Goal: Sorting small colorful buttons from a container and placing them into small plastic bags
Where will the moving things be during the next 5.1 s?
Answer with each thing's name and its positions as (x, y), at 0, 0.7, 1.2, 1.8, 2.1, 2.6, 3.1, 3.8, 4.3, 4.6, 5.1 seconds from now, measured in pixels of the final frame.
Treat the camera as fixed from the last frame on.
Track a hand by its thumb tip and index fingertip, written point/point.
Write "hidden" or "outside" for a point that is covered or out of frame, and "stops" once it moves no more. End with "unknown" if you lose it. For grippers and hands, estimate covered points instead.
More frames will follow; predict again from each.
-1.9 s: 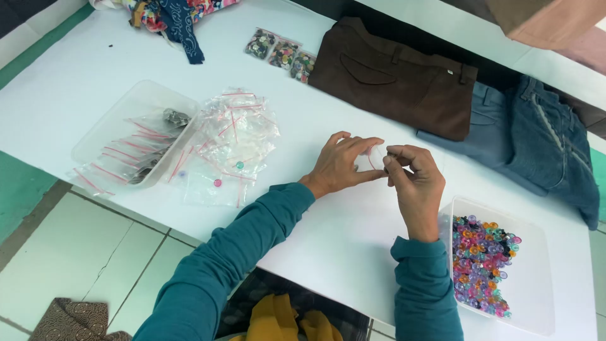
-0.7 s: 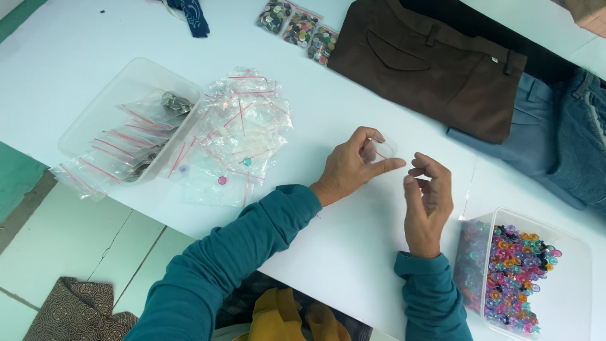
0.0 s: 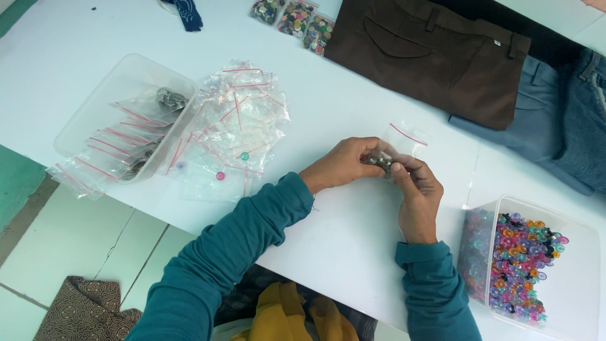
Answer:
small zip bag with dark buttons: (398, 150) (396, 163) (395, 173) (388, 176) (393, 178) (400, 179) (403, 173) (401, 185) (396, 178) (397, 182) (396, 172)
left hand: (387, 176)/(397, 153) (376, 181)/(383, 161) (377, 189)/(383, 171) (379, 196)/(373, 185) (377, 198)/(372, 188) (377, 198)/(371, 188) (375, 190)/(378, 176) (379, 201)/(380, 185) (379, 197)/(382, 189) (379, 196)/(385, 184) (380, 187)/(383, 181)
right hand: (393, 163)/(396, 156) (392, 173)/(392, 172) (384, 189)/(387, 188) (385, 194)/(389, 192) (387, 192)/(389, 190) (387, 193)/(389, 195) (377, 191)/(381, 186) (397, 189)/(398, 185) (402, 189)/(399, 179) (394, 191)/(396, 182) (392, 189)/(391, 186)

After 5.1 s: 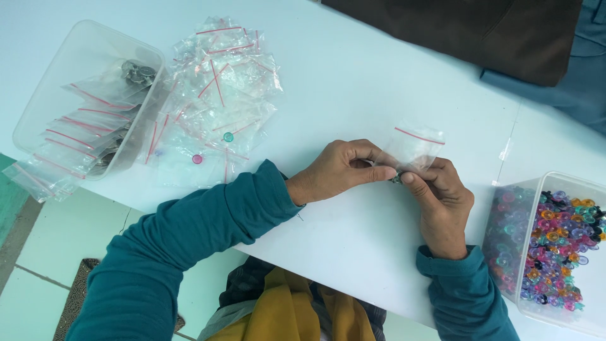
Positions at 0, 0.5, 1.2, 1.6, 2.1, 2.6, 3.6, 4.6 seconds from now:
small zip bag with dark buttons: (412, 153) (408, 174) (405, 171) (407, 170) (406, 176) (407, 180) (312, 172) (73, 84)
left hand: (392, 175)/(395, 165) (390, 179)/(391, 174) (393, 182)/(389, 181) (396, 186)/(388, 184) (395, 171)/(398, 161) (398, 177)/(401, 171) (235, 131)/(247, 95) (131, 117)/(140, 108)
right hand: (406, 174)/(406, 171) (406, 179)/(412, 171) (409, 178)/(415, 174) (412, 177)/(417, 173) (415, 180)/(418, 174) (425, 179)/(427, 172) (341, 161)/(341, 148) (129, 88)/(125, 67)

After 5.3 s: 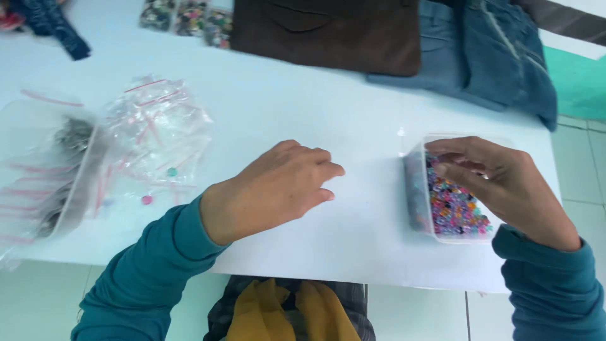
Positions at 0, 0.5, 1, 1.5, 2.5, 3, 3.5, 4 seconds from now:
left hand: (330, 195)/(338, 178) (423, 179)/(424, 193) (421, 206)/(425, 193) (445, 198)/(441, 203) (430, 186)/(429, 203) (444, 211)/(444, 219) (441, 212)/(438, 216) (433, 199)/(431, 206)
right hand: (440, 172)/(429, 149) (473, 225)/(469, 203) (446, 236)/(451, 190) (480, 231)/(466, 207) (463, 217)/(465, 207) (477, 216)/(473, 206) (468, 221)/(455, 206) (454, 227)/(458, 222)

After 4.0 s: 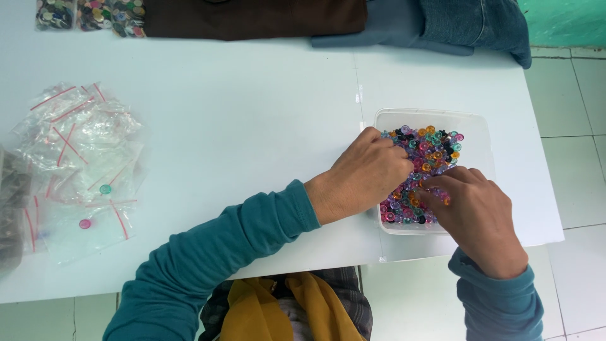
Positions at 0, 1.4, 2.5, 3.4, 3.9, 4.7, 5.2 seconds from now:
left hand: (394, 170)/(392, 178) (294, 143)/(301, 134) (387, 163)/(388, 167) (266, 169)/(255, 165) (266, 170)/(257, 166) (391, 178)/(392, 174) (390, 174)/(387, 182)
right hand: (421, 195)/(426, 188) (300, 189)/(294, 175) (416, 188)/(416, 175) (283, 171)/(285, 163) (279, 172)/(282, 159) (396, 204)/(390, 189) (388, 202)/(394, 188)

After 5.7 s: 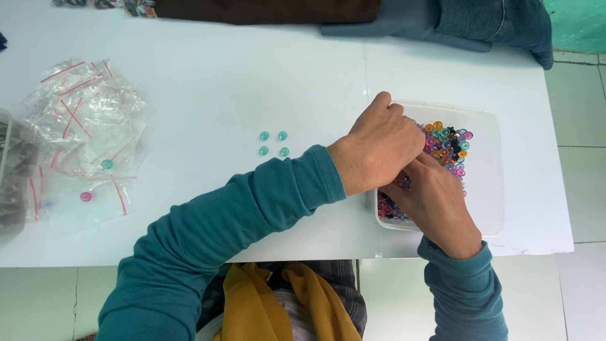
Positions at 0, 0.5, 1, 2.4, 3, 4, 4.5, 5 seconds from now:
teal translucent button: hidden (372, 164) (283, 165) (277, 167) stops
left hand: (391, 152)/(389, 153) (362, 151)/(352, 147) (256, 166)/(249, 165) (402, 157)/(402, 161) (408, 166)/(406, 170) (250, 190)/(251, 185) (271, 187)/(264, 177) (391, 166)/(386, 181)
right hand: (386, 188)/(395, 171) (364, 167)/(368, 151) (280, 172)/(282, 160) (421, 205)/(416, 192) (418, 196)/(416, 185) (277, 188)/(274, 179) (282, 206)/(281, 187) (418, 188)/(416, 179)

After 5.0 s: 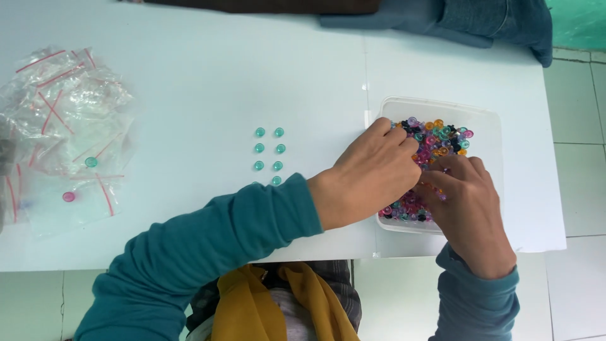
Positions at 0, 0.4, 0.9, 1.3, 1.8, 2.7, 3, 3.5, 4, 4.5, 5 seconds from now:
teal translucent button: hidden hidden hidden (265, 180) (258, 205) (250, 204) hidden hidden hidden hidden hidden
teal translucent button: hidden hidden (414, 167) (323, 204) (270, 199) hidden hidden hidden hidden (265, 200) hidden
teal translucent button: hidden hidden hidden hidden hidden hidden hidden hidden (304, 209) (252, 220) hidden
teal translucent button: hidden hidden hidden hidden hidden hidden hidden hidden (311, 223) (248, 224) (213, 243)
left hand: (395, 166)/(390, 181) (401, 167)/(396, 173) (391, 152)/(390, 164) (264, 186)/(259, 176) (257, 206)/(245, 198) (377, 185)/(380, 206) (404, 193)/(398, 192) (402, 176)/(402, 189) (302, 213)/(294, 205) (254, 228)/(249, 213) (102, 210)/(106, 208)
right hand: (420, 187)/(419, 179) (414, 183)/(412, 179) (416, 175)/(419, 158) (326, 213)/(332, 195) (271, 205)/(278, 192) (413, 207)/(413, 202) (409, 200)/(417, 203) (415, 198)/(416, 190) (316, 235)/(320, 217) (263, 225)/(268, 210) (169, 201)/(166, 193)

